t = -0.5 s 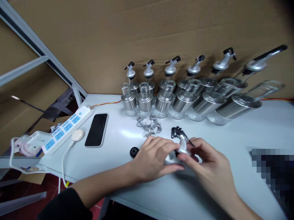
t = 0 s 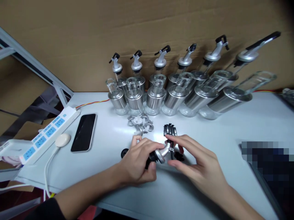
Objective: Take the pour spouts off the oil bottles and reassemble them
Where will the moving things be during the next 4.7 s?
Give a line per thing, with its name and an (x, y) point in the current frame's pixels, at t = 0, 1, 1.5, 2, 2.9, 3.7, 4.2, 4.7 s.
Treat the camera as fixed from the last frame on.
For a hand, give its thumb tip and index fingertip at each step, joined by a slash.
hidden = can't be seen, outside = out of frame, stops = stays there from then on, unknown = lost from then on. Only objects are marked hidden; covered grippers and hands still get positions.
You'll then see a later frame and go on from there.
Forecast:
silver pour spout body: (163, 153) (157, 163) (158, 159) (158, 157) (160, 159) (159, 153) stops
black spout lever: (172, 149) (167, 154) (166, 150) (182, 133) (182, 137) (177, 135) hidden hidden
black round spout stopper: (153, 158) (149, 168) (150, 164) (150, 161) (152, 163) (152, 158) stops
left hand: (156, 163)/(164, 148) (169, 185)/(150, 161) (165, 177)/(151, 157) (165, 172)/(152, 156) (168, 175)/(152, 156) (168, 167)/(155, 148) (168, 165)/(156, 149) (169, 170)/(156, 150)
right hand: (168, 158)/(166, 137) (158, 166)/(167, 159) (162, 157)/(167, 157) (189, 132)/(189, 140) (190, 137)/(180, 137) (183, 135)/(175, 130) (165, 145)/(164, 130) (167, 144)/(163, 136)

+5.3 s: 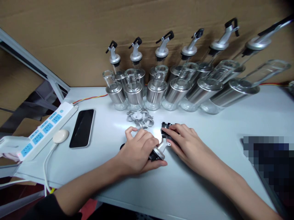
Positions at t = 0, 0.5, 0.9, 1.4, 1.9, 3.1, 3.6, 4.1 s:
silver pour spout body: (161, 149) (161, 150) (161, 151) (161, 150) (161, 150) (165, 158) (165, 155) (165, 154)
small black spout tip cap: (164, 137) (163, 138) (163, 138) (163, 138) (163, 138) (175, 150) (184, 141) (185, 144)
left hand: (171, 165)/(156, 146) (171, 165)/(156, 147) (170, 166)/(156, 148) (171, 166)/(156, 148) (170, 166)/(156, 148) (173, 175)/(159, 150) stops
right hand: (166, 140)/(161, 131) (173, 137)/(168, 128) (185, 132)/(176, 126) (187, 131)/(178, 127) (184, 132)/(175, 128) (173, 145)/(173, 158) (183, 142)/(183, 144) (181, 146)/(185, 147)

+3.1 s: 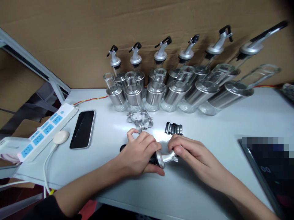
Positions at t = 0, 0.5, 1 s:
small black spout tip cap: (174, 150) (182, 142) (184, 145)
left hand: (172, 175)/(158, 151) (170, 174)/(160, 146) (170, 173)/(159, 144)
right hand: (172, 145)/(172, 158) (182, 143)/(181, 145) (180, 147)/(184, 148)

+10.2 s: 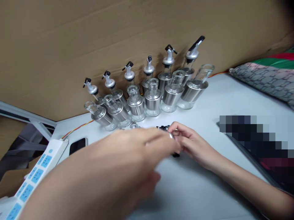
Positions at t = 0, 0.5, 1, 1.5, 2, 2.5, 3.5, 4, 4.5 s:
silver pour spout body: (171, 136) (165, 133) (167, 137) (165, 139) (162, 142) (163, 141) (163, 139) (166, 143) (167, 144)
black round spout stopper: hidden hidden hidden hidden (169, 145) (171, 143) (170, 142) (175, 145) (178, 150)
right hand: (167, 138)/(170, 136) (167, 134)/(165, 134) (166, 140)/(168, 135) (167, 144)/(167, 138) (166, 150)/(172, 150) (169, 151)/(170, 154) (166, 142)/(167, 151) (168, 150)/(172, 150) (169, 153)/(174, 152)

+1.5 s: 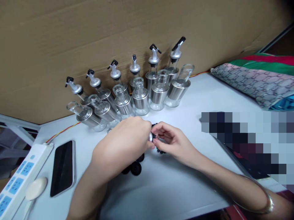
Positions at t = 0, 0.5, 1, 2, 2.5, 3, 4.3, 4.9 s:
black round spout stopper: hidden (154, 143) (155, 141) (153, 140) (158, 142) (160, 147) (154, 138) (157, 140)
left hand: (151, 144)/(143, 142) (153, 150)/(144, 147) (152, 149)/(142, 147) (148, 144)/(143, 144) (152, 148)/(149, 145) (158, 152)/(148, 147) (156, 145)/(148, 139) (154, 147)/(151, 139)
right hand: (152, 142)/(152, 136) (151, 148)/(156, 148) (153, 149)/(154, 152) (149, 141)/(151, 149) (151, 148)/(156, 148) (153, 150)/(156, 149) (152, 134)/(152, 148) (153, 141)/(155, 147)

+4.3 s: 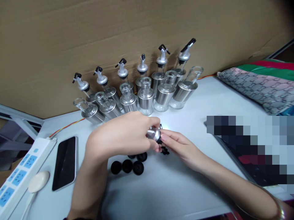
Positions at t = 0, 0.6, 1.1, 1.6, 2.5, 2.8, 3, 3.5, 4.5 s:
silver pour spout body: (154, 134) (155, 135) (156, 135) (143, 117) hidden hidden hidden hidden hidden
black round spout stopper: (160, 139) (162, 140) (165, 140) (166, 136) (160, 135) (159, 135) (157, 136) (156, 138) (152, 169)
left hand: (163, 145)/(153, 139) (160, 147)/(156, 140) (162, 148)/(159, 139) (159, 126)/(145, 130) (126, 125)/(133, 126) (125, 124)/(135, 123) (131, 123)/(136, 123) (137, 130)/(140, 127) (137, 127)/(138, 113)
right hand: (159, 134)/(157, 149) (159, 141)/(160, 148) (162, 144)/(165, 145) (168, 138)/(172, 140) (166, 136)/(160, 131) (164, 137)/(159, 131) (163, 137)/(157, 133) (162, 139)/(155, 135) (159, 169)/(155, 170)

